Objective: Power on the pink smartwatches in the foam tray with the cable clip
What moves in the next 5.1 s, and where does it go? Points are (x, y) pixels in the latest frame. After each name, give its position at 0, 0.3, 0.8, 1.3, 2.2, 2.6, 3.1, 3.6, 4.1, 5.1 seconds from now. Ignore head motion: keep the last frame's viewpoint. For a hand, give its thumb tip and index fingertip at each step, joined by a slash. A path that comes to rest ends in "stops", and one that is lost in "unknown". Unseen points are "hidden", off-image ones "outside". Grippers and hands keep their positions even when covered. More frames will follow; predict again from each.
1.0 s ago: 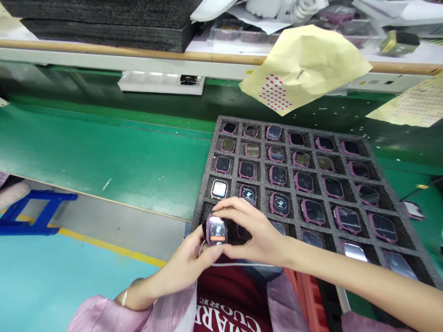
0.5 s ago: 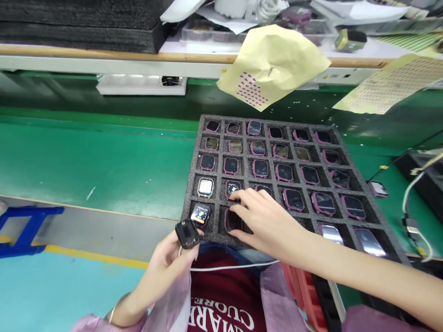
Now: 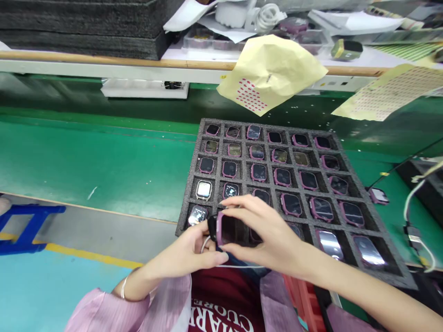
black cable clip with white cord: (212, 228) hidden hidden hidden hidden (199, 236) (233, 224) hidden hidden hidden
pink smartwatch: (227, 230) (219, 229) (218, 235) (218, 237) (218, 238) (230, 223) (229, 225) stops
pink smartwatch: (259, 223) (259, 223) (259, 223) (259, 223) (259, 223) (259, 227) (258, 231) (249, 232) (251, 238) (251, 244)
left hand: (228, 251)/(225, 235) (227, 233)/(223, 238) (225, 236)/(226, 237) (223, 237)/(225, 237) (224, 238)/(226, 239) (208, 244)/(213, 234) (245, 240)/(241, 238) (263, 242)/(252, 243) (260, 242)/(260, 242) (258, 247)/(254, 248)
right hand: (228, 236)/(223, 217) (218, 240)/(212, 219) (216, 249)/(213, 223) (216, 247)/(213, 222) (217, 246)/(213, 225) (224, 239)/(223, 216) (263, 241)/(258, 224) (253, 242)/(244, 222) (253, 251)/(248, 229) (253, 259)/(250, 234)

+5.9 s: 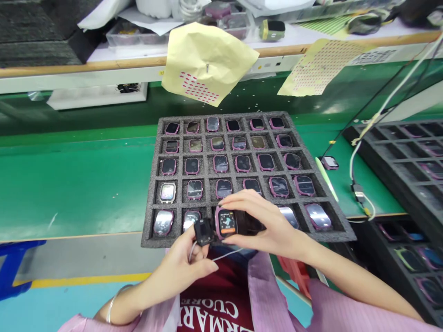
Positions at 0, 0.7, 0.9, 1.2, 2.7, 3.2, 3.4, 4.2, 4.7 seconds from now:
black cable clip with white cord: (203, 231) (237, 220) hidden hidden (260, 224) (268, 222) (268, 220) hidden hidden
pink smartwatch: (257, 218) (263, 222) (244, 225) (243, 227) (272, 224) hidden hidden hidden hidden
pink smartwatch: (288, 218) (288, 218) (288, 218) (288, 218) (291, 224) (298, 224) (297, 230) (264, 229) (264, 229)
left hand: (218, 253)/(215, 233) (260, 257)/(248, 230) (259, 242)/(251, 232) (253, 230)/(252, 229) (263, 228)/(267, 241) (287, 250)/(279, 238) (288, 253)/(278, 239) (277, 233)/(270, 239) (277, 232)/(268, 239)
right hand: (222, 237)/(218, 213) (260, 233)/(254, 214) (248, 237)/(238, 216) (242, 237)/(236, 215) (291, 234)/(282, 216) (300, 230)/(296, 214) (300, 240)/(295, 213) (268, 246)/(263, 214) (264, 247)/(261, 215)

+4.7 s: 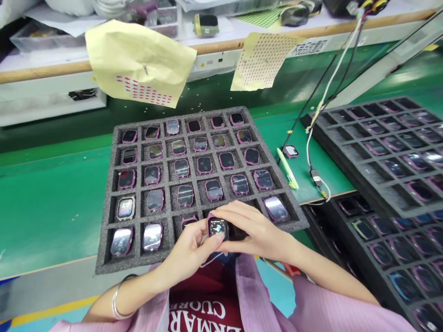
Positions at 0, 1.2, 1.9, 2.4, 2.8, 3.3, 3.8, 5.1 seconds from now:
black cable clip with white cord: hidden (234, 223) hidden hidden hidden hidden hidden (358, 181)
pink smartwatch: (218, 229) (252, 214) stops
pink smartwatch: (276, 208) (286, 214) (230, 230) (231, 230) (232, 232) (234, 234) (236, 235) (250, 169)
left hand: (226, 231)/(223, 237) (254, 253)/(244, 236) (242, 235)/(238, 233) (241, 236)/(237, 237) (242, 238)/(236, 240) (241, 239)/(236, 242) (243, 241)/(236, 244) unknown
right hand: (218, 247)/(212, 216) (280, 226)/(274, 205) (228, 239)/(223, 219) (229, 242)/(223, 218) (229, 245)/(225, 222) (231, 246)/(227, 223) (232, 247)/(230, 224) (371, 191)/(347, 187)

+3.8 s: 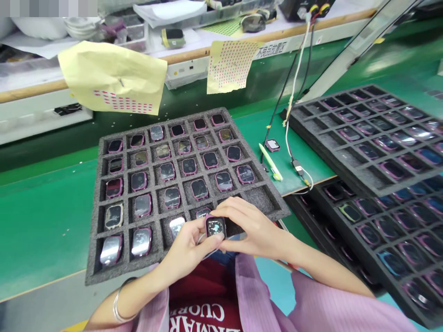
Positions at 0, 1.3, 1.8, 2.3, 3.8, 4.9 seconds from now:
grey foam tray of smartwatches: (179, 182) (179, 182) (183, 171) (150, 153) (164, 152) (164, 152)
pink smartwatch: (111, 250) (111, 250) (111, 250) (107, 210) (127, 201) (127, 205)
pink smartwatch: (141, 242) (141, 242) (141, 242) (141, 242) (147, 187) (150, 194)
pink smartwatch: (215, 227) (228, 163) stops
right hand: (216, 240)/(212, 218) (334, 173)/(317, 172) (268, 202)/(274, 186) (180, 197)/(167, 190) (145, 185)/(141, 171) (148, 193)/(141, 181)

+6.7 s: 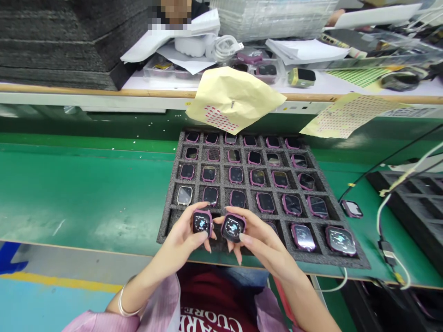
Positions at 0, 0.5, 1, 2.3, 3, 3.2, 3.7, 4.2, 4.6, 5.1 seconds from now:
pink smartwatch: (201, 223) (203, 225) (205, 225) (197, 231) (203, 227) (204, 229) (207, 234) (206, 232) (206, 233) (203, 236)
pink smartwatch: (233, 228) (233, 225) (235, 226) (214, 227) stops
pink smartwatch: hidden hidden hidden (242, 236) (245, 236) (251, 239) (243, 235) (245, 236) (244, 236) (249, 239)
left hand: (209, 230)/(208, 204) (203, 227)/(210, 206) (207, 227)/(211, 207) (205, 233)/(206, 209) (215, 233)/(212, 208) (218, 236)/(213, 209) (217, 237)/(218, 217) (214, 238)/(216, 214) (215, 237)/(218, 215) (213, 241)/(216, 219)
right hand: (240, 234)/(228, 208) (238, 224)/(232, 199) (235, 224)/(231, 203) (233, 237)/(232, 228) (254, 244)/(238, 218) (263, 247)/(240, 218) (246, 239)/(237, 216) (251, 242)/(240, 217) (250, 243)/(241, 218) (258, 249)/(247, 222)

